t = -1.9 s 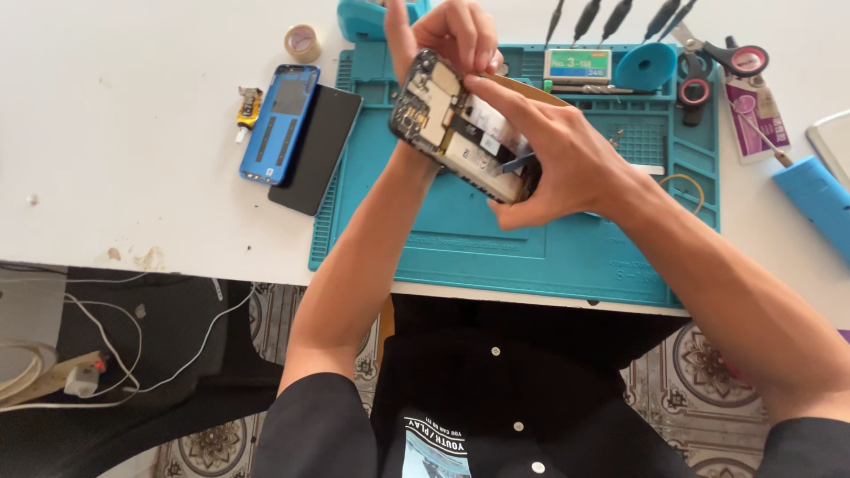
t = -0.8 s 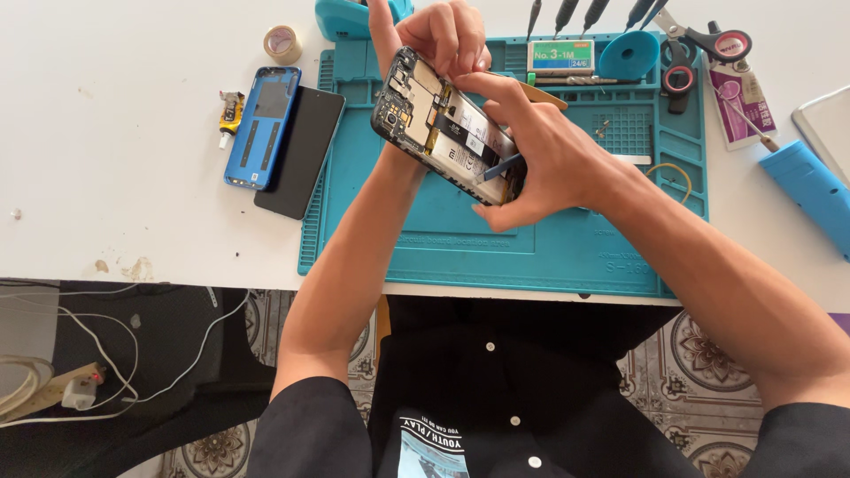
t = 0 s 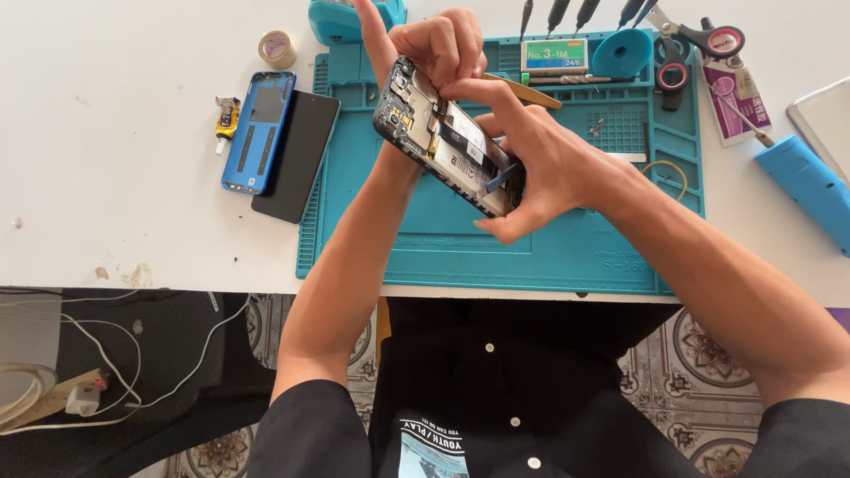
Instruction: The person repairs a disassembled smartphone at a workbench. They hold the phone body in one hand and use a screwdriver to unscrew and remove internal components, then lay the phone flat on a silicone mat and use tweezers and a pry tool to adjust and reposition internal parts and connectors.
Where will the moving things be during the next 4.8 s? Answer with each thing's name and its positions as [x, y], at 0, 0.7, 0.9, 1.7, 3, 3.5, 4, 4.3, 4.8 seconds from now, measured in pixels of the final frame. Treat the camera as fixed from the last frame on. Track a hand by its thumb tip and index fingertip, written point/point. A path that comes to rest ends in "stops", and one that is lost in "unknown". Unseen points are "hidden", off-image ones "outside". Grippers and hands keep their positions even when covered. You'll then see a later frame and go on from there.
opened smartphone body: [448, 135] [451, 136] [446, 137] [439, 128] [441, 128] [499, 51] [493, 73] stops
dark blue pry tool: [501, 178] [504, 180] [500, 180] [493, 173] [496, 173] [549, 117] [604, 57] stops
left hand: [348, 11]/[429, 83] [373, 6]/[430, 78] [360, 7]/[432, 78] outside/[433, 64] [371, 10]/[433, 72] [466, 9]/outside [508, 29]/[482, 4] [511, 30]/[482, 3] [513, 35]/[483, 3]
right hand: [484, 218]/[456, 87] [490, 217]/[458, 90] [480, 217]/[457, 87] [471, 205]/[452, 81] [470, 211]/[450, 79] [473, 116]/[538, 5] [542, 38]/[543, 24] [546, 28]/[543, 23] [547, 28]/[544, 22]

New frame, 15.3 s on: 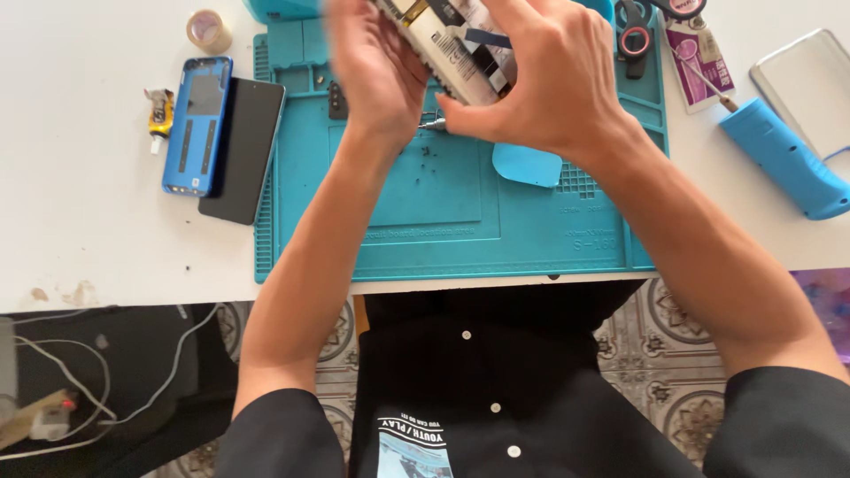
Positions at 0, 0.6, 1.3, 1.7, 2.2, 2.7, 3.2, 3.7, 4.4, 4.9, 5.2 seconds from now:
opened smartphone body: [445, 27] [399, 129] [406, 128] [407, 126] [407, 121] [407, 123] [410, 124] [411, 122] [411, 123] [415, 115] [416, 115]
dark blue pry tool: [486, 37] [446, 146] [448, 146] [452, 143] [453, 136] [454, 137] [456, 135] [457, 135] [457, 134] stops
left hand: outside outside/[370, 46] outside/[374, 39] outside/[373, 44] outside/[371, 36] outside/[378, 58] outside/[382, 62] outside/[381, 53] outside/[383, 61] [276, 1]/[394, 62] [279, 2]/[396, 53]
right hand: [447, 98]/outside [432, 192]/[412, 66] [434, 193]/[408, 79] [437, 195]/[409, 75] [442, 191]/[414, 65] [444, 192]/[412, 68] [447, 192]/[418, 75] [447, 195]/[417, 73] [448, 196]/[420, 70] [445, 189]/[446, 66] [447, 188]/[444, 68]

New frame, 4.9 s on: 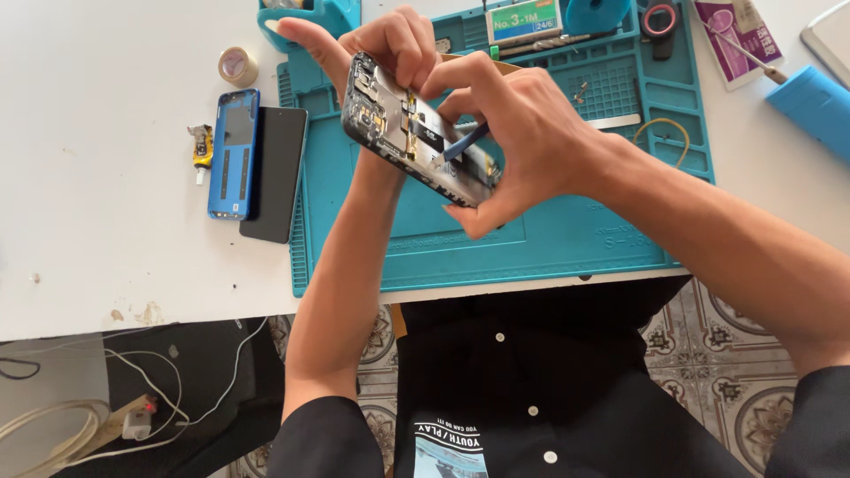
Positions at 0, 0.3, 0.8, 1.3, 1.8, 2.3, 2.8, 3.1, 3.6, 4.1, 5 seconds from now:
right hand: [456, 201]/[441, 85] [458, 200]/[440, 86] [453, 200]/[421, 79] [453, 200]/[420, 82] [453, 205]/[428, 91] [455, 202]/[425, 95] [453, 201]/[419, 87] [455, 200]/[415, 81] [457, 203]/[415, 77] [455, 201]/[417, 80] [458, 204]/[421, 91]

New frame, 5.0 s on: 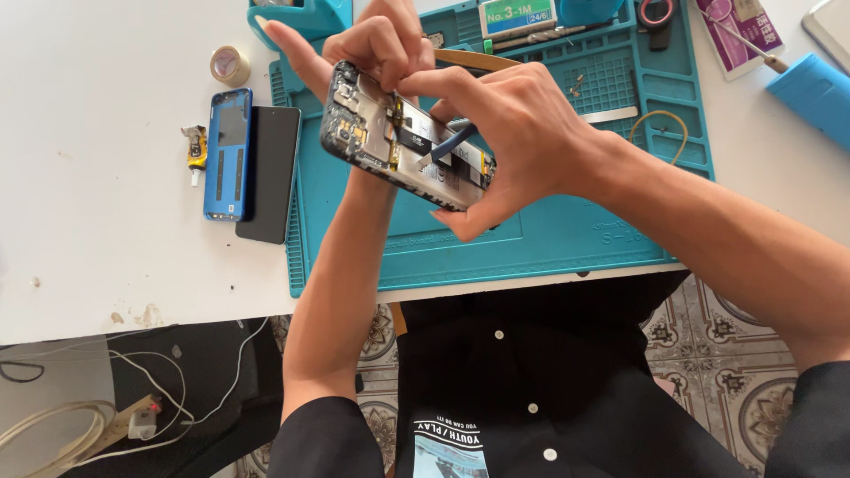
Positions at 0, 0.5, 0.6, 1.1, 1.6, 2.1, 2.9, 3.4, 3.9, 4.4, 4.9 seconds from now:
opened smartphone body: [406, 137] [407, 134] [403, 131] [408, 75] [437, 217] [453, 240] stops
dark blue pry tool: [452, 142] [449, 142] [448, 142] [460, 97] [499, 229] [537, 226] [527, 226] [520, 222] [525, 226] [524, 230] [514, 221]
left hand: [263, 48]/[378, 85] [268, 38]/[380, 74] [269, 32]/[379, 70] [250, 74]/[368, 33] [441, 194]/[423, 138] [464, 219]/[419, 184] [472, 222]/[421, 191] [468, 224]/[417, 189] [469, 228]/[417, 193] [469, 229]/[416, 196] [462, 223]/[411, 191]
right hand: [451, 203]/[409, 89] [445, 193]/[410, 81] [442, 191]/[412, 78] [416, 164]/[429, 4] [469, 256]/[468, 174] [502, 215]/[504, 207] [500, 221]/[502, 215] [496, 220]/[503, 220] [497, 220]/[500, 218] [495, 219]/[499, 220] [490, 216]/[495, 216]

